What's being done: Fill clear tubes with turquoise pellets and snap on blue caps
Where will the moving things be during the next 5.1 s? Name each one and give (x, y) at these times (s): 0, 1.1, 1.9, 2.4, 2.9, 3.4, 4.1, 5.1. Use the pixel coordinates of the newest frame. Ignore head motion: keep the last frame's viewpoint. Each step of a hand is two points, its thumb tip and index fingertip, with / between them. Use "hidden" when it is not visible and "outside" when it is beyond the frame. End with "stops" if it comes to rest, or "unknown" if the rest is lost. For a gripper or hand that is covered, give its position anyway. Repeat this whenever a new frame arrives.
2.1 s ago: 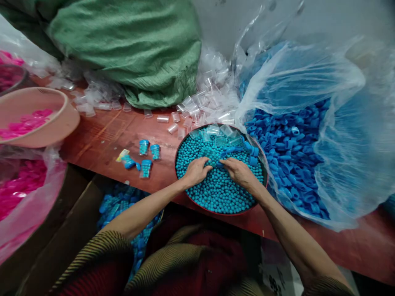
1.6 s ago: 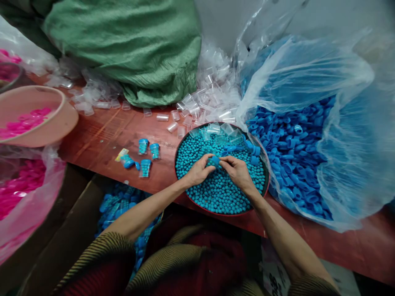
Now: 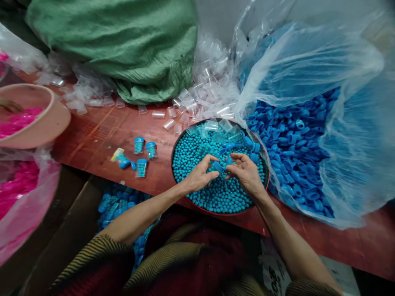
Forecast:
clear tube of turquoise pellets: (213, 169) (172, 161) (157, 162) stops
blue plastic cap: (217, 166) (176, 157) (161, 155) stops
clear tube of turquoise pellets: hidden hidden (211, 157) (214, 155) (213, 154) (213, 159) (213, 166) (215, 168)
blue plastic cap: hidden hidden (234, 154) (233, 148) (219, 151) (217, 156) (217, 163) (218, 163)
left hand: (219, 173)/(218, 163) (178, 162)/(179, 151) (214, 162)/(213, 154) (220, 163)/(215, 155) (217, 158)/(216, 156) (219, 162)/(219, 150) (219, 168)/(218, 156) (218, 170)/(221, 157)
right hand: (224, 166)/(228, 158) (211, 179)/(210, 166) (234, 157)/(231, 152) (230, 151)/(232, 148) (225, 157)/(221, 154) (223, 160)/(218, 158) (222, 164)/(218, 163) (208, 181)/(215, 157)

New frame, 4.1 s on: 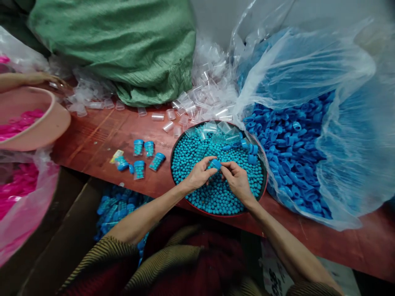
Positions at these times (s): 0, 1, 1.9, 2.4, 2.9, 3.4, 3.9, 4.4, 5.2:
clear tube of turquoise pellets: (212, 168) (213, 171) (157, 156) (151, 150) stops
blue plastic cap: (215, 164) (216, 166) (162, 152) (151, 144) stops
clear tube of turquoise pellets: hidden hidden hidden hidden (209, 151) (211, 155) (212, 164) stops
blue plastic cap: hidden hidden hidden hidden (217, 151) (219, 155) (217, 160) stops
left hand: (217, 170)/(217, 158) (217, 172)/(219, 159) (164, 155)/(164, 146) (209, 155)/(206, 149) (213, 157)/(211, 151) (212, 156)/(213, 153) (217, 165)/(218, 155) (217, 167)/(217, 159) (216, 170)/(216, 155)
right hand: (221, 166)/(217, 165) (207, 182)/(214, 158) (226, 158)/(224, 152) (228, 160)/(227, 155) (223, 155)/(220, 149) (225, 156)/(220, 150) (226, 165)/(217, 159) (224, 173)/(212, 167) (214, 169)/(216, 157)

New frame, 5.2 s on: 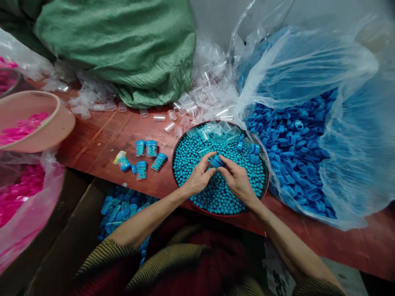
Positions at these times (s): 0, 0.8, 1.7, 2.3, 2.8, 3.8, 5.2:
clear tube of turquoise pellets: (213, 164) (209, 171) (148, 164) stops
blue plastic cap: (216, 161) (210, 166) (154, 158) stops
clear tube of turquoise pellets: hidden hidden hidden hidden (218, 153) (217, 167) (213, 165)
blue plastic cap: hidden hidden hidden hidden (229, 151) (224, 166) (215, 161)
left hand: (217, 169)/(217, 155) (213, 171)/(214, 163) (193, 151)/(192, 144) (215, 158)/(213, 151) (221, 155)/(221, 153) (220, 172)/(224, 156) (217, 169)/(217, 154)
right hand: (215, 169)/(217, 156) (200, 185)/(209, 157) (238, 151)/(234, 150) (241, 145)/(237, 145) (229, 151)/(228, 151) (224, 162)/(216, 166) (207, 179)/(215, 153)

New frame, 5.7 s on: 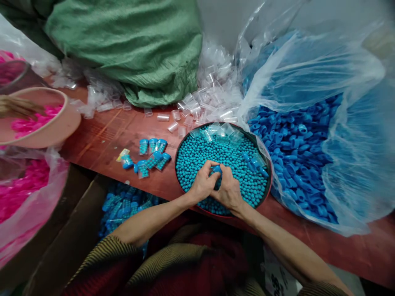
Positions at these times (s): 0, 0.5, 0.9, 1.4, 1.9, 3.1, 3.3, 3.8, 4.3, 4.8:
clear tube of turquoise pellets: (215, 175) (151, 155) (152, 158) (152, 162) stops
blue plastic cap: (217, 170) (155, 151) (156, 153) stops
left hand: (218, 173)/(219, 167) (157, 155)/(156, 147) (158, 144)/(156, 136) (212, 147)/(217, 137) (203, 153)/(205, 145) (213, 177)/(219, 173) (215, 177)/(220, 167) (218, 177)/(221, 166) (216, 178)/(219, 165) (216, 178)/(223, 160)
right hand: (205, 182)/(216, 162) (200, 204)/(190, 193) (214, 172)/(213, 166) (232, 145)/(230, 138) (231, 169)/(225, 160) (221, 166)/(215, 168) (217, 153)/(214, 149) (221, 159)/(213, 157) (224, 150)/(225, 144) (223, 161)/(216, 157)

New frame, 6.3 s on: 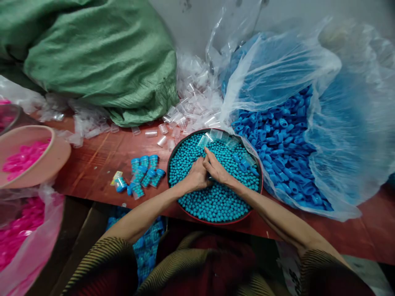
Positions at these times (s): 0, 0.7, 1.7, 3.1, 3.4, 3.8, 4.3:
left hand: (212, 179)/(214, 158) (189, 175)/(192, 157) (210, 174)/(202, 157) (208, 180)/(195, 155) (205, 175)/(202, 168) (198, 177)/(202, 167) (208, 182)/(207, 171)
right hand: (202, 159)/(200, 149) (207, 168)/(205, 159) (202, 153)/(195, 158) (215, 162)/(210, 164) (212, 166)/(211, 166) (209, 177)/(208, 170) (210, 180)/(204, 169)

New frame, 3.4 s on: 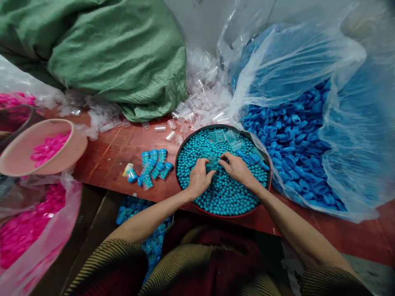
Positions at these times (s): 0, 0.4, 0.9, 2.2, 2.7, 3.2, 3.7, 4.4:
clear tube of turquoise pellets: (212, 165) (212, 167) (212, 170) (209, 177) (212, 177) stops
blue plastic cap: hidden hidden hidden (239, 159) (228, 167) (229, 174) (217, 175) (216, 176)
left hand: (211, 170)/(208, 163) (205, 172)/(208, 162) (214, 177)/(214, 166) (215, 178)/(213, 174) (218, 182)/(215, 177) (217, 182)/(216, 176) (218, 182)/(218, 169) (218, 182)/(218, 169)
right hand: (219, 161)/(217, 161) (215, 172)/(215, 165) (217, 175)/(211, 164) (244, 168)/(238, 165) (230, 171)/(228, 166) (230, 178)/(227, 175) (220, 178)/(216, 174) (226, 184)/(215, 178)

